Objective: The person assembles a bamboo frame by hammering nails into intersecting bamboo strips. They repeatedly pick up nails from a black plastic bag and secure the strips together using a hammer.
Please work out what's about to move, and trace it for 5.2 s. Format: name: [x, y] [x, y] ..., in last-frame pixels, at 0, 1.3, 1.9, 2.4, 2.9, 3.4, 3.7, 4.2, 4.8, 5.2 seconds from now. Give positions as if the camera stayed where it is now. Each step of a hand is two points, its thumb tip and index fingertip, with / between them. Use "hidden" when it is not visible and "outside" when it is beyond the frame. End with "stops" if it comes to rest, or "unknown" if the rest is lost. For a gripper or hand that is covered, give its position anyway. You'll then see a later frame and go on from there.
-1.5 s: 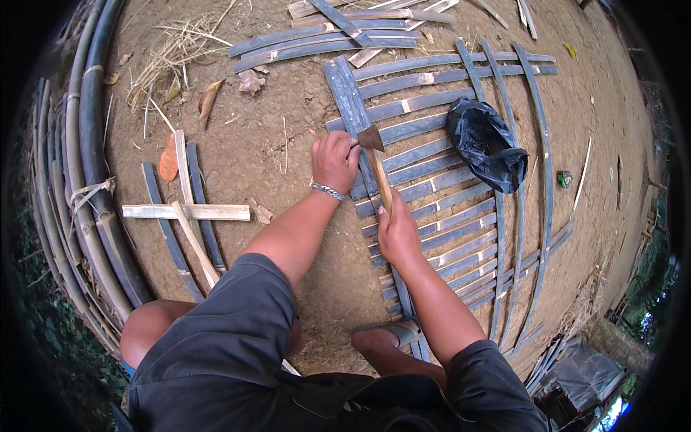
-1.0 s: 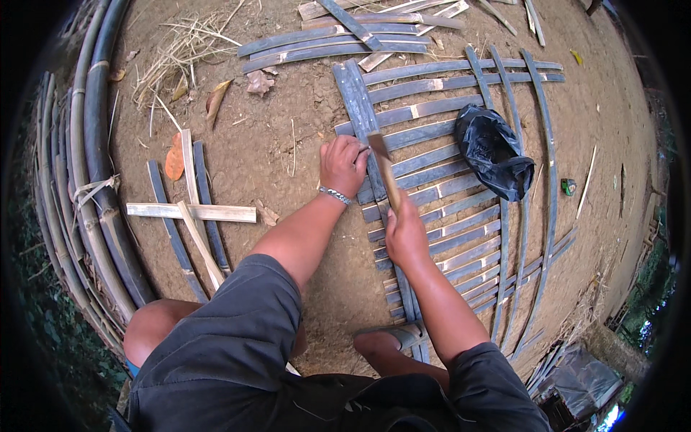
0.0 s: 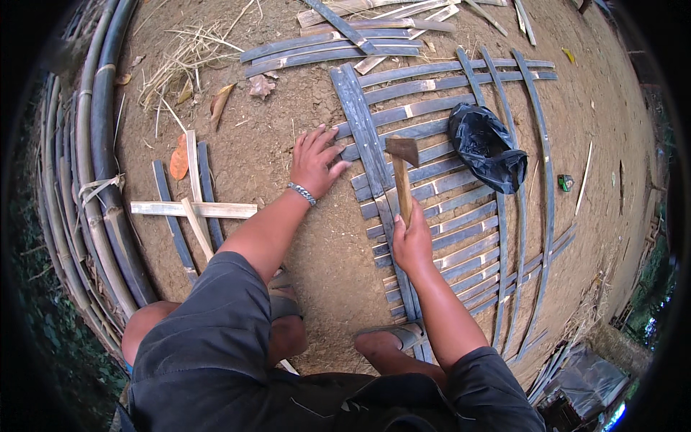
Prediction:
wooden-handled hatchet hammer: [402, 178] [418, 172] [433, 191] [483, 319] [469, 305] [466, 299] [469, 296] [471, 295] [462, 323] [468, 313]
left hand: [346, 163]/[340, 148] [346, 165]/[341, 148] [345, 162]/[341, 145] [422, 170]/[419, 164] [348, 181]/[344, 168] [352, 179]/[348, 168] [351, 179]/[348, 169] [397, 179]/[397, 168] [470, 138]/[462, 138] [476, 131]/[478, 127]
right hand: [398, 218]/[408, 194] [393, 204]/[408, 181] [426, 233]/[436, 210] [464, 332]/[476, 323] [453, 325]/[462, 314] [451, 323]/[457, 311] [455, 322]/[462, 308] [457, 318]/[465, 306] [442, 342]/[451, 332] [447, 333]/[457, 322]

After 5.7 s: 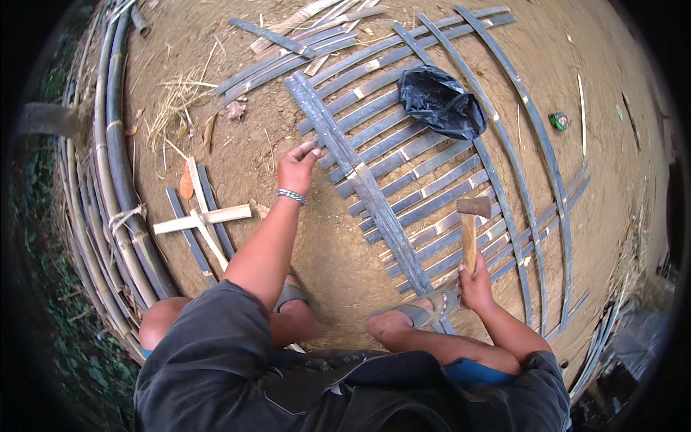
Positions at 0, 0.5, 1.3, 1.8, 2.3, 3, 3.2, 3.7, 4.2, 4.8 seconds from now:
wooden-handled hatchet hammer: [469, 232] [418, 188] [389, 179] [393, 180] [382, 176] [381, 175] [380, 175] [382, 177] stops
small metal nail: [317, 145] [320, 165] [324, 167] [331, 160] [324, 168] [345, 147] stops
left hand: [317, 147]/[317, 140] [324, 162]/[321, 164] [328, 164]/[326, 166] [336, 156]/[332, 155] [328, 165]/[325, 169] [348, 148]/[345, 147] stops
right hand: [461, 269]/[468, 251] [413, 229]/[420, 210] [381, 209]/[387, 195] [385, 211]/[391, 197] [378, 206]/[386, 189] [378, 206]/[385, 188] [377, 207]/[385, 190] [378, 211]/[385, 194] stops

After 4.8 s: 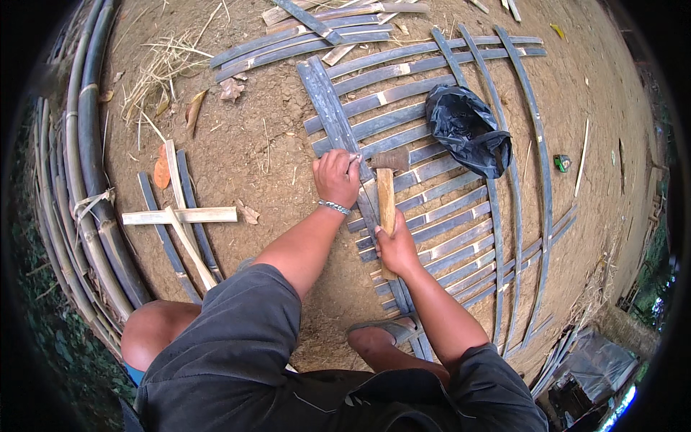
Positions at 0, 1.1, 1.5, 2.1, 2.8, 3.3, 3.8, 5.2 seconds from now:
wooden-handled hatchet hammer: [385, 194] [382, 189] [382, 187] [382, 188] [395, 192] [402, 181] [443, 185] [398, 170]
left hand: [356, 159]/[353, 159] [356, 161]/[352, 161] [357, 163]/[354, 160] [357, 163]/[355, 161] [363, 150]/[349, 105] [364, 110]/[357, 80] [398, 186]/[405, 158] [409, 214]/[412, 174]
right hand: [377, 229]/[386, 209] [385, 222]/[393, 196] [390, 221]/[395, 194] [389, 220]/[396, 192] [393, 226]/[405, 202] [379, 209]/[390, 196] [419, 224]/[430, 202] [422, 196]/[417, 173]

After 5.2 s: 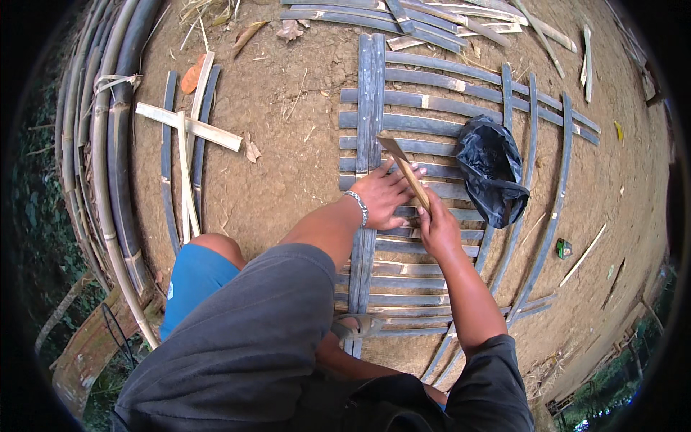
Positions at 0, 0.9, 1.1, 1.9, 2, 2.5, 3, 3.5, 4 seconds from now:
wooden-handled hatchet hammer: [409, 175] [401, 179] [408, 193] [406, 175] [412, 175] [410, 179] [412, 189] [407, 179] [435, 183]
right hand: [421, 210]/[426, 186] [422, 214]/[423, 189] [425, 222]/[428, 199] [426, 214]/[428, 190] [428, 213]/[431, 190] [426, 215]/[428, 193] [426, 211]/[429, 188] [431, 214]/[428, 189] [447, 218]/[450, 195]

